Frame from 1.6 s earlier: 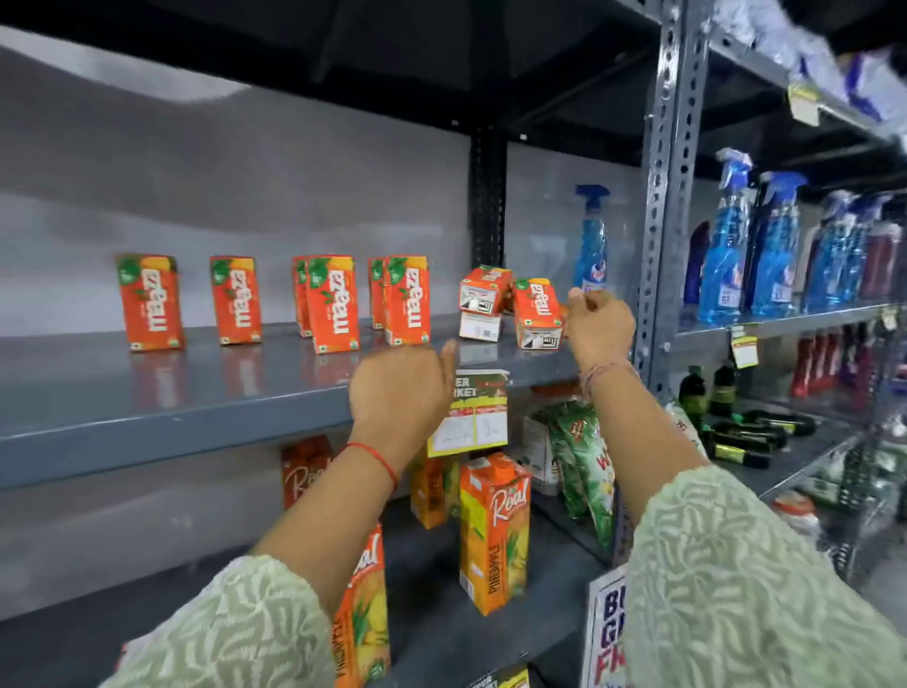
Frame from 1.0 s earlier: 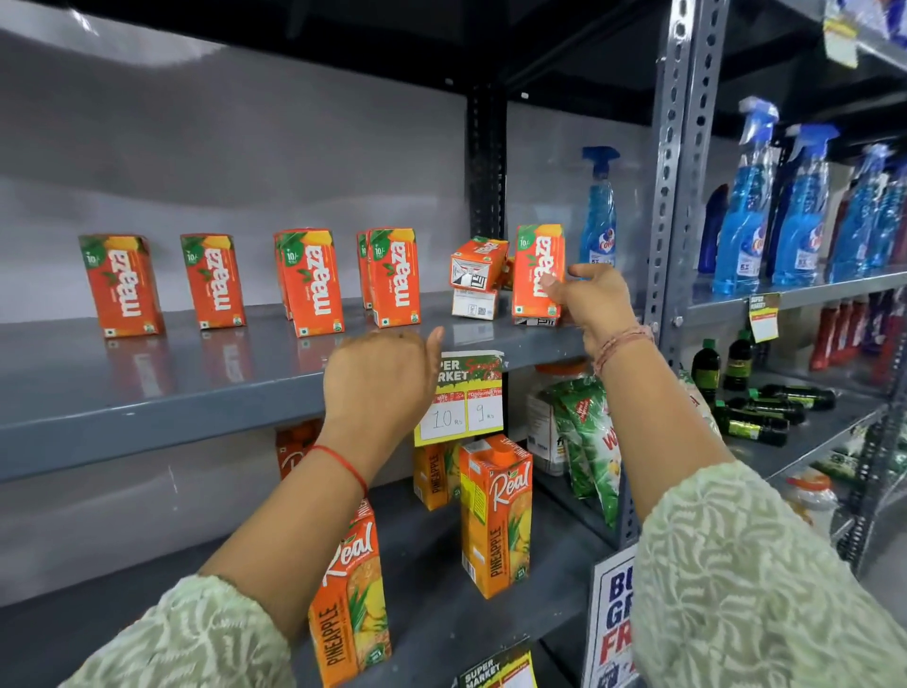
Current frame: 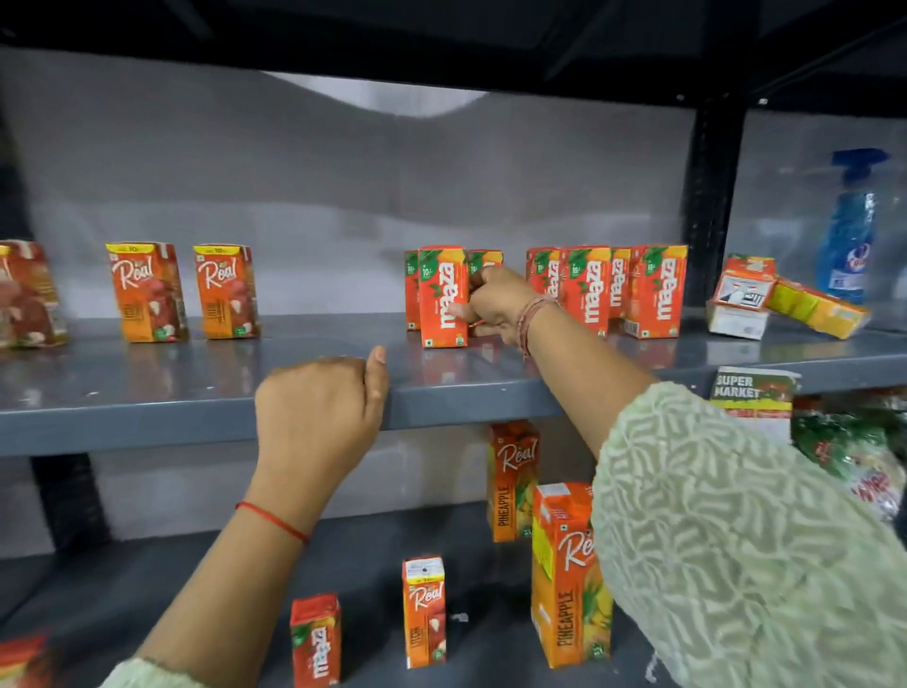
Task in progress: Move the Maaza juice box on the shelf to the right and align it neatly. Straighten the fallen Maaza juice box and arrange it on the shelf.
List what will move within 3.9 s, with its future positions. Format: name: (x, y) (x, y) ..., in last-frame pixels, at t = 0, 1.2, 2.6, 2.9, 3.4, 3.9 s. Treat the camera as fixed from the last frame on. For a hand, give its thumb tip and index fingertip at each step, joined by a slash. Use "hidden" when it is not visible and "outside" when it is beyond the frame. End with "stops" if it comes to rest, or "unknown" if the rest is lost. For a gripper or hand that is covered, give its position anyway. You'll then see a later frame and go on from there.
small Maaza juice box: (444, 296) (428, 297) stops
small Maaza juice box: (745, 281) (745, 281) (745, 281) (739, 289) (777, 269) (538, 274)
left hand: (370, 348)/(344, 414) (369, 349)/(344, 415) (654, 347)/(624, 389) (671, 336)/(628, 383) (664, 352)/(628, 385) (460, 366)/(438, 387)
right hand: (443, 311)/(452, 296) (424, 320)/(445, 306) (860, 270)/(837, 288) (733, 260)/(755, 280) (748, 287)/(768, 287) (521, 311)/(540, 286)

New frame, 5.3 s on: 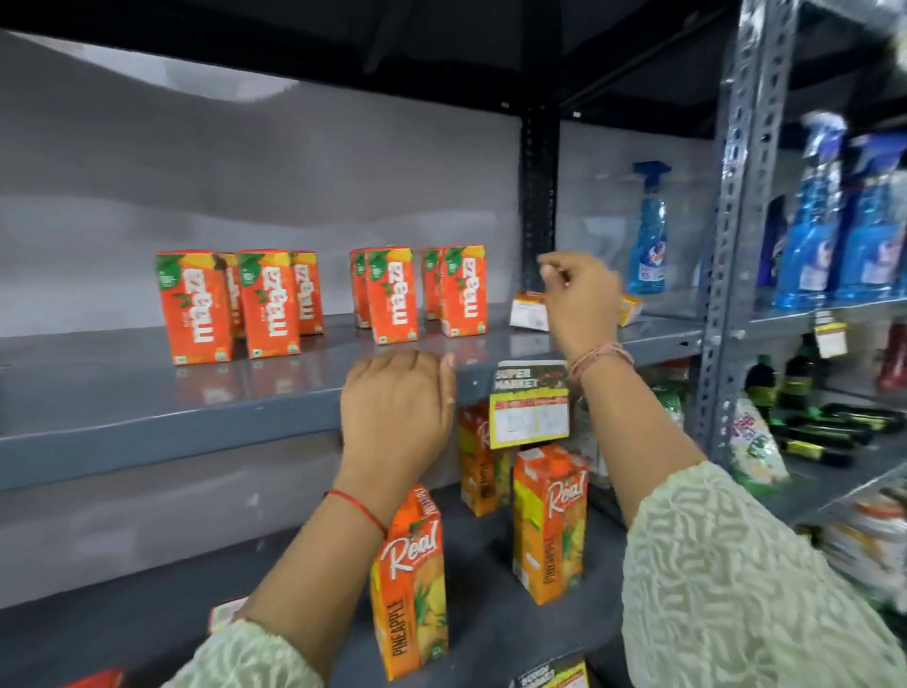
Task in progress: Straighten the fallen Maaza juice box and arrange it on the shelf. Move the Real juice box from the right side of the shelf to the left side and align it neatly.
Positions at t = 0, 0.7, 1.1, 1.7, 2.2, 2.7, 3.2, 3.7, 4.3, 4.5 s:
small Real litchi juice box: (624, 308) (622, 278) (600, 274) outside outside outside outside stops
small Real litchi juice box: (530, 312) (530, 312) (530, 312) (530, 312) (530, 312) (530, 312) (530, 312) (530, 312) (534, 308) (541, 286)
left hand: (437, 356)/(421, 386) (504, 331)/(472, 371) (408, 369)/(384, 378) outside outside outside outside (103, 383)/(96, 429) (285, 359)/(269, 395) (287, 362)/(271, 395)
right hand: (552, 267)/(543, 258) (612, 299)/(642, 287) (550, 309)/(586, 276) outside outside outside outside (309, 314)/(310, 305) (523, 285)/(550, 297) (526, 294)/(552, 288)

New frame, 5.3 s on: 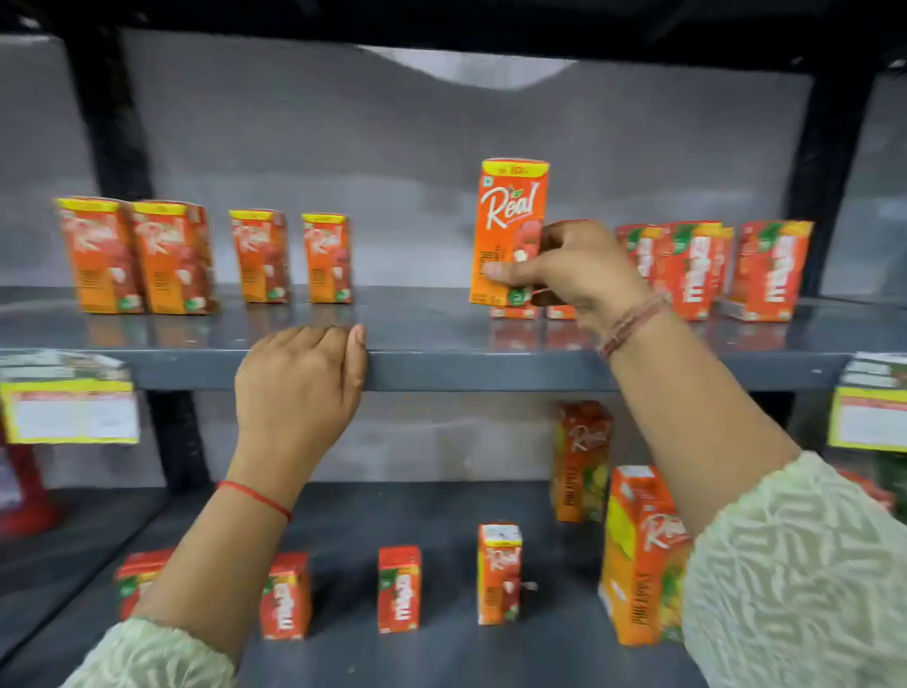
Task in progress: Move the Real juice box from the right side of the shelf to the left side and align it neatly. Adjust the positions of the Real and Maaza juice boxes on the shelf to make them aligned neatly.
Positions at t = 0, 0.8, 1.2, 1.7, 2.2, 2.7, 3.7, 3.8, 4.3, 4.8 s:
small Real litchi juice box: (174, 257) (174, 257) (174, 257) (174, 257) (174, 257) (175, 261) (214, 262) (215, 260) (221, 261) (201, 259)
small Real litchi juice box: (509, 233) (208, 255) (213, 258) (217, 257) (215, 260) (223, 258) (305, 264) (307, 262) (307, 262) (294, 264)
left hand: (354, 327)/(337, 362) (155, 318)/(163, 354) (160, 320)/(171, 352) (158, 323)/(167, 357) (147, 298)/(160, 294) (159, 275)/(135, 276) (210, 290)/(189, 280) (211, 290)/(191, 284) (214, 290)/(192, 283) (185, 290)/(164, 289)
right hand: (482, 279)/(494, 258) (187, 288)/(244, 273) (196, 284)/(247, 274) (199, 285)/(252, 275) (223, 293)/(298, 260) (214, 307)/(252, 276) (296, 301)/(326, 285) (298, 298)/(329, 285) (298, 300)/(326, 283) (303, 303)/(347, 264)

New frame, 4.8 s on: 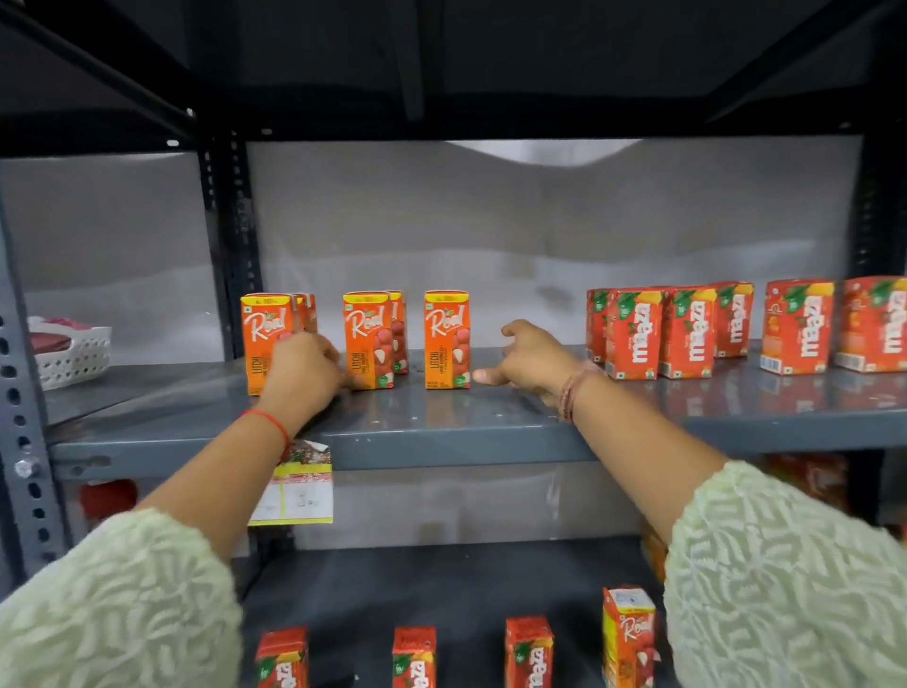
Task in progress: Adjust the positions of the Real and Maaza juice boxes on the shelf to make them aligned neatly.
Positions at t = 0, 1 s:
small Real litchi juice box: (368, 340) (399, 341)
left hand: (363, 371)/(342, 370) (644, 367)/(613, 351)
right hand: (474, 379)/(497, 338) (713, 363)/(719, 351)

